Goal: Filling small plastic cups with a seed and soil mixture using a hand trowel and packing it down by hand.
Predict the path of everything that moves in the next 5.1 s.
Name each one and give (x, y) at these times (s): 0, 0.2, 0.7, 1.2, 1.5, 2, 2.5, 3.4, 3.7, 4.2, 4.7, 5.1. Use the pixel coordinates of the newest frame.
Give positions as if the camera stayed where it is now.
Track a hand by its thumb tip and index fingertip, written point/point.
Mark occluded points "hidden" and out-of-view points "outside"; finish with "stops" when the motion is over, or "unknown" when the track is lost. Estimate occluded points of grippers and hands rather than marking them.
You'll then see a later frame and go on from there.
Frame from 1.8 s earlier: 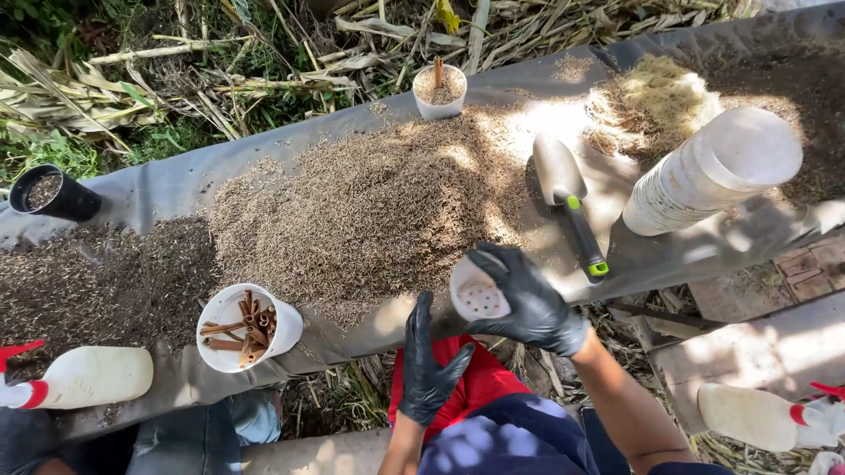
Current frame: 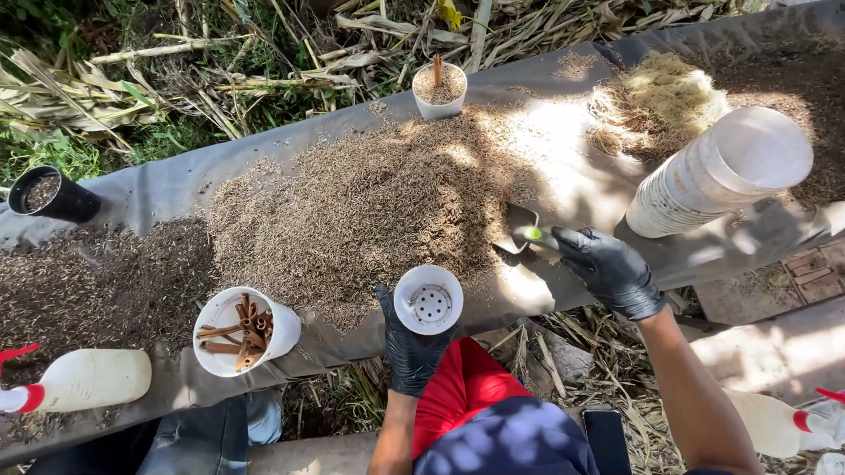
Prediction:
small white plastic cup with drainage holes: (428, 300) (430, 299) (431, 299) (432, 300) (449, 291) (487, 249) (494, 243) (501, 226) (503, 220) (485, 225) (512, 227) (498, 217)
metal hand trowel with black and green handle: (533, 234) (538, 235) (525, 230) (540, 231) (557, 229) (587, 233) (537, 221) (551, 221) (551, 223) (608, 216) (596, 215) (645, 202)
left hand: (456, 321)/(374, 288) (458, 322)/(374, 287) (459, 322)/(376, 287) (463, 325)/(376, 287) (476, 318)/(405, 271) (513, 276)/(443, 218) (519, 271)/(453, 222) (530, 250)/(467, 196) (529, 247)/(463, 196) (508, 250)/(446, 204) (536, 253)/(475, 201) (521, 244)/(453, 200)
right hand: (559, 262)/(552, 236) (558, 261)/(547, 234) (555, 251)/(544, 225) (561, 255)/(554, 229) (591, 255)/(584, 230) (649, 252)/(631, 226) (560, 186)/(555, 198) (589, 249)/(587, 243) (580, 250)/(577, 236) (657, 250)/(652, 226) (673, 217)/(649, 197) (702, 237)/(717, 215)

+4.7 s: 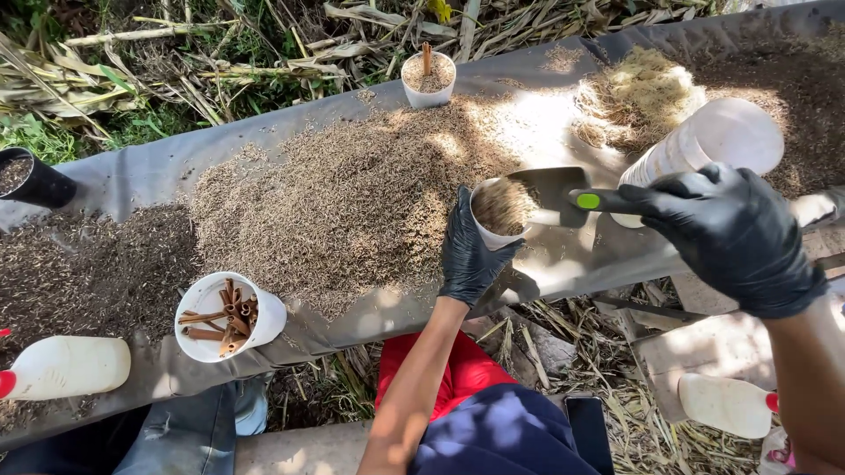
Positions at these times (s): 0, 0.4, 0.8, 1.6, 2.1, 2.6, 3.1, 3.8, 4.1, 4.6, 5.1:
small white plastic cup with drainage holes: (500, 214) (487, 203) (478, 184) (489, 210) (493, 209) (509, 213) (518, 220) (508, 226) (504, 227) (510, 235) (514, 236)
metal hand trowel with black and green handle: (582, 199) (629, 188) (532, 219) (609, 200) (613, 195) (566, 187) stops
left hand: (524, 240)/(464, 188) (510, 230)/(442, 186) (498, 213)/(427, 157) (513, 238)/(456, 189) (513, 235)/(453, 188) (528, 243)/(476, 190) (537, 254)/(480, 192) (534, 257)/(471, 202) (530, 256)/(466, 204) (534, 263)/(472, 209) (532, 263)/(478, 208)
right hand: (656, 200)/(634, 181) (683, 223)/(697, 200) (570, 245)/(566, 229) (661, 228)/(663, 204) (659, 226)/(660, 209) (588, 232)/(593, 207) (577, 224)/(582, 195) (540, 248)/(546, 232) (534, 249)/(543, 229) stops

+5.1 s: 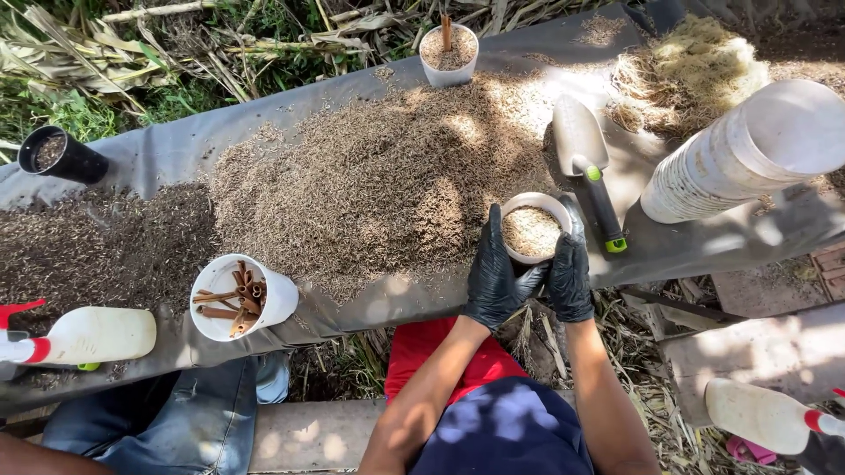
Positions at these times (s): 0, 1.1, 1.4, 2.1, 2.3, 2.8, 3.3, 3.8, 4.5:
small white plastic cup with drainage holes: (533, 228) (531, 234) (534, 234) (534, 233) (535, 233) (536, 233) (539, 212) (536, 209) (499, 220)
metal hand trowel with black and green handle: (590, 170) (590, 170) (592, 171) (551, 179) (570, 176) (635, 215) (632, 216) (649, 216) (578, 216)
left hand: (549, 260)/(494, 199) (543, 269)/(490, 210) (553, 269)/(502, 211) (542, 269)/(497, 219) (544, 269)/(497, 219) (558, 262)/(495, 204) (568, 237)/(494, 175) (562, 239)/(495, 181) (527, 250)/(451, 196)
right hand: (550, 240)/(566, 224) (566, 228)/(574, 205) (597, 222)/(612, 187) (592, 212)/(587, 177) (604, 216)/(600, 182) (685, 266)/(670, 230) (734, 235)/(672, 212) (708, 255)/(717, 229) (617, 255)/(613, 233)

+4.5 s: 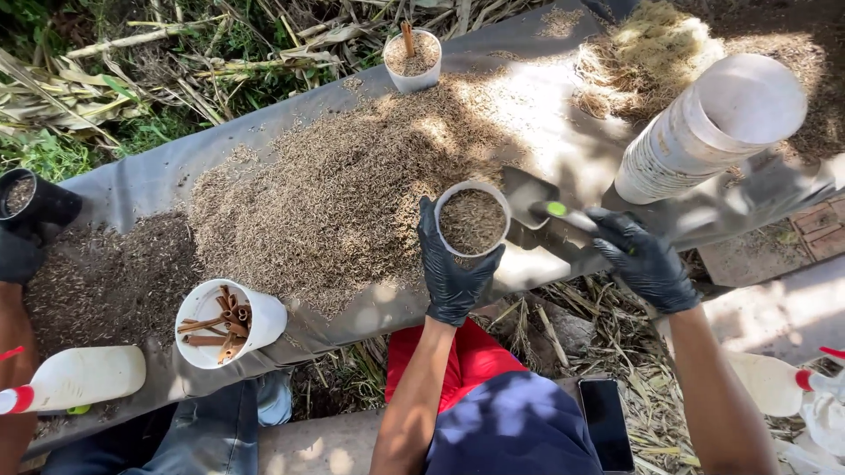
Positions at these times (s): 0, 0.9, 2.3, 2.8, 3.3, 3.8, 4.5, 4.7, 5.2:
small white plastic cup with drainage holes: (473, 219) (500, 208) (491, 216) (482, 239) (488, 208) (504, 198) (503, 204) (501, 206) (513, 211)
metal hand trowel with black and green handle: (552, 207) (615, 183) (559, 194) (533, 191) (607, 191) (599, 192) (579, 197) (581, 199) (573, 181)
left hand: (503, 246)/(423, 200) (523, 233)/(453, 184) (519, 248)/(453, 186) (511, 265)/(443, 210) (516, 231)/(446, 176) (528, 224)/(459, 170) (526, 227)/(464, 178) (526, 230)/(464, 180) (535, 244)/(480, 181)
right hand: (594, 242)/(588, 221) (681, 222)/(664, 197) (590, 231)/(589, 206) (569, 224)/(565, 200) (667, 231)/(657, 203) (673, 227)/(653, 209) (614, 244)/(621, 219) (613, 247)/(622, 220) (600, 231)/(604, 208)

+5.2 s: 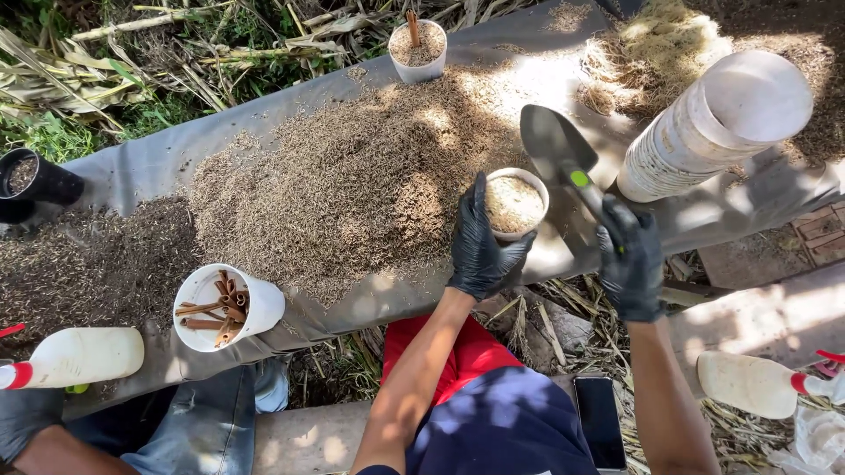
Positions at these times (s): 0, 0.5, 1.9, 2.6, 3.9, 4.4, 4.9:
metal hand trowel with black and green handle: (577, 175) (537, 147) (549, 150) stops
cinnamon stick: hidden hidden (207, 314) (176, 305) (559, 204) (552, 200) (545, 201)
left hand: (537, 238)/(483, 173) (541, 243)/(489, 177) (188, 320)/(191, 311) (133, 320)/(121, 321) (522, 211)/(516, 181) (537, 239)/(504, 183) (539, 240)/(502, 185)
right hand: (602, 227)/(607, 204) (564, 191)/(566, 165) (570, 195)/(573, 171) (572, 194)/(579, 171) (538, 206)/(543, 205) (541, 194)/(541, 189) (533, 198)/(532, 193)

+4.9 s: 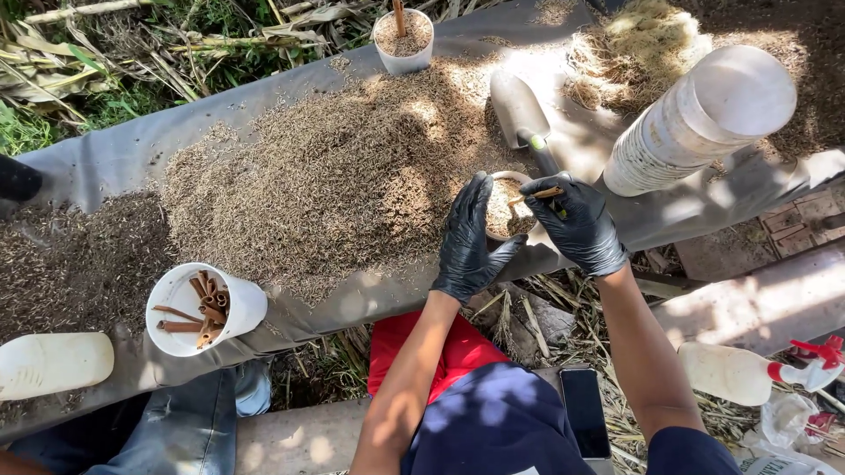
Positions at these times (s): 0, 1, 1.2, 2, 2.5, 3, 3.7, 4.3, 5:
cinnamon stick: (536, 195) (522, 202) (521, 203) (515, 200) stops
left hand: (528, 235)/(492, 180) (527, 237)/(491, 180) (527, 236)/(491, 181) (529, 237)/(492, 179) (530, 236)/(492, 179) (527, 236)/(491, 180) (530, 236)/(491, 178) (522, 243)/(491, 188) (513, 255)/(511, 211)
right hand: (524, 192)/(523, 187) (498, 201)/(505, 206) (499, 200)/(506, 204) (500, 199)/(510, 196) (510, 200)/(516, 199) (502, 198)/(516, 203) (508, 197)/(514, 199) (525, 206)/(532, 173) (528, 236)/(533, 218)

